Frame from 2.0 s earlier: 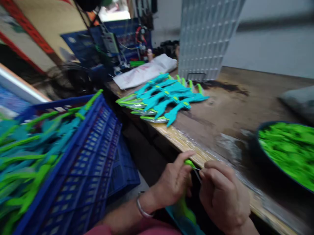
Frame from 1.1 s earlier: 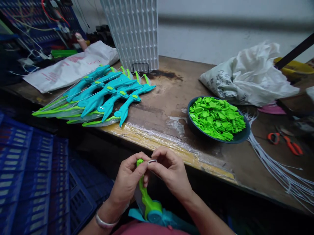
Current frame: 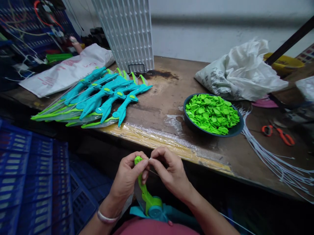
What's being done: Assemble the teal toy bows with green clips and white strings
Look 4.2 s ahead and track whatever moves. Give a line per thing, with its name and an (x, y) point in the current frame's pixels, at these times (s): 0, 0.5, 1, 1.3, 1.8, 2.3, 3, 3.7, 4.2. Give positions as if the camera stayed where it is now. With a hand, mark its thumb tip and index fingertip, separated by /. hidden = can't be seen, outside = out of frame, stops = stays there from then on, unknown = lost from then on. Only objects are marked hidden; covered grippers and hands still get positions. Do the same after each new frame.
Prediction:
teal and green toy bow: (181, 217) (178, 215) (180, 215) (181, 218) (190, 222) (192, 224) (185, 234) outside outside
white string: (154, 173) (214, 209) (214, 209) (217, 212) (223, 215) (185, 192) (156, 182) (203, 217) (203, 216)
left hand: (149, 159)/(147, 165) (149, 159)/(145, 166) (149, 157)/(146, 166) (149, 157)/(148, 164) (149, 157)/(147, 168) (145, 156)/(143, 165) (146, 159)/(143, 167) (141, 161)/(140, 169) (144, 161)/(142, 169)
right hand: (151, 159)/(153, 162) (152, 163)/(148, 164) (157, 161)/(154, 161) (150, 163)/(145, 162) (163, 168)/(162, 173) (178, 160)/(178, 167) (158, 168)/(156, 173) (152, 176)/(152, 173) (155, 175)/(153, 181)

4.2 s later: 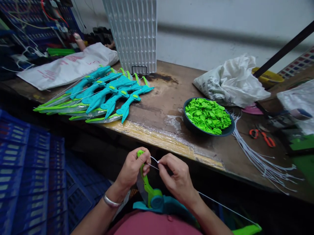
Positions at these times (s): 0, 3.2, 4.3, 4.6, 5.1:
teal and green toy bow: hidden hidden (158, 133) (164, 139) (169, 138)
green plastic clip: hidden hidden (180, 129) (171, 139) (168, 143)
right hand: (161, 163)/(158, 169) (199, 117)/(199, 117) (184, 127)/(179, 125) (174, 139)/(169, 136) (174, 141)/(168, 143)

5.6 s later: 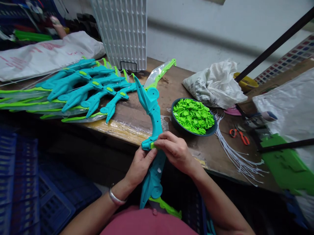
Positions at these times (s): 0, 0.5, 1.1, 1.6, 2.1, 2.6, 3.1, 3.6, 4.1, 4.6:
teal and green toy bow: (156, 140) (157, 141) (158, 142) (159, 147) (157, 148) (152, 143) (130, 137) (141, 135) (151, 144) (153, 145)
green plastic clip: (153, 145) (154, 146) (155, 147) (157, 153) (154, 154) (151, 147) (132, 137) hidden hidden hidden
green plastic clip: hidden hidden hidden hidden hidden hidden hidden (188, 111) (159, 146) (158, 149)
left hand: (156, 149)/(158, 144) (156, 150)/(159, 148) (158, 151)/(161, 146) (157, 155)/(160, 150) (156, 155)/(159, 152) (143, 145)/(151, 142) (131, 136)/(143, 130) (140, 137)/(142, 134) (157, 151)/(152, 142) (159, 153)/(154, 145)
right hand: (160, 146)/(153, 146) (160, 153)/(154, 147) (161, 153)/(155, 147) (161, 154)/(160, 143) (159, 153)/(160, 148) (153, 143)/(151, 139) (182, 113)/(185, 111) (185, 112)/(184, 111) (163, 146)/(160, 145) (161, 147)/(157, 146)

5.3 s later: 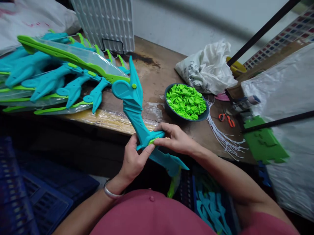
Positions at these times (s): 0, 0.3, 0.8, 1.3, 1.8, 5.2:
teal and green toy bow: (147, 139) (148, 136) (141, 141) (136, 152) (155, 162) (127, 157)
green plastic clip: hidden hidden (140, 142) (135, 156) (155, 168) (130, 161)
white string: hidden hidden hidden (216, 130) (197, 129) hidden
left hand: (153, 143)/(149, 137) (154, 141)/(151, 134) (139, 133)/(143, 131) (134, 143)/(137, 134) (155, 158)/(161, 148) (111, 151)/(109, 121)
right hand: (153, 141)/(155, 136) (154, 139)/(156, 134) (195, 123)/(194, 126) (211, 130)/(214, 130) (188, 141)/(185, 142) (188, 146)/(187, 148)

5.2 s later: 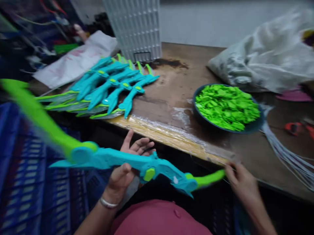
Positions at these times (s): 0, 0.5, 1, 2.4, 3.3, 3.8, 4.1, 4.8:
teal and green toy bow: (149, 166) (169, 189) (182, 213) (111, 189) (141, 188) (167, 199) (173, 201) (193, 205)
green plastic clip: (149, 174) (169, 197) hidden hidden hidden hidden hidden hidden
white string: hidden hidden hidden (113, 190) (147, 153) (158, 141) (172, 160) (230, 202)
left hand: (131, 163)/(133, 130) (93, 159)/(112, 148) (102, 149)/(115, 150) (94, 188)/(119, 182) (138, 150)/(153, 144) (154, 140)/(159, 131) (156, 143)/(159, 140) (155, 146)/(154, 147)

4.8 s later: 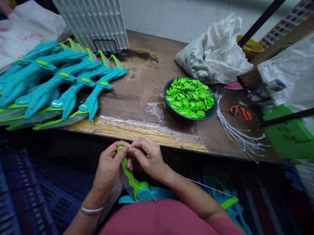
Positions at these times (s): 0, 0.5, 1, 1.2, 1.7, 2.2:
left hand: (128, 148)/(128, 148) (130, 148)/(132, 150) (133, 147)/(133, 154) (131, 148)/(131, 155) (130, 148)/(131, 156) (130, 146)/(132, 158)
right hand: (130, 149)/(131, 153) (132, 148)/(134, 153) (135, 154)/(132, 158) (134, 152)/(133, 157) (136, 153)/(131, 155) (137, 153)/(135, 157)

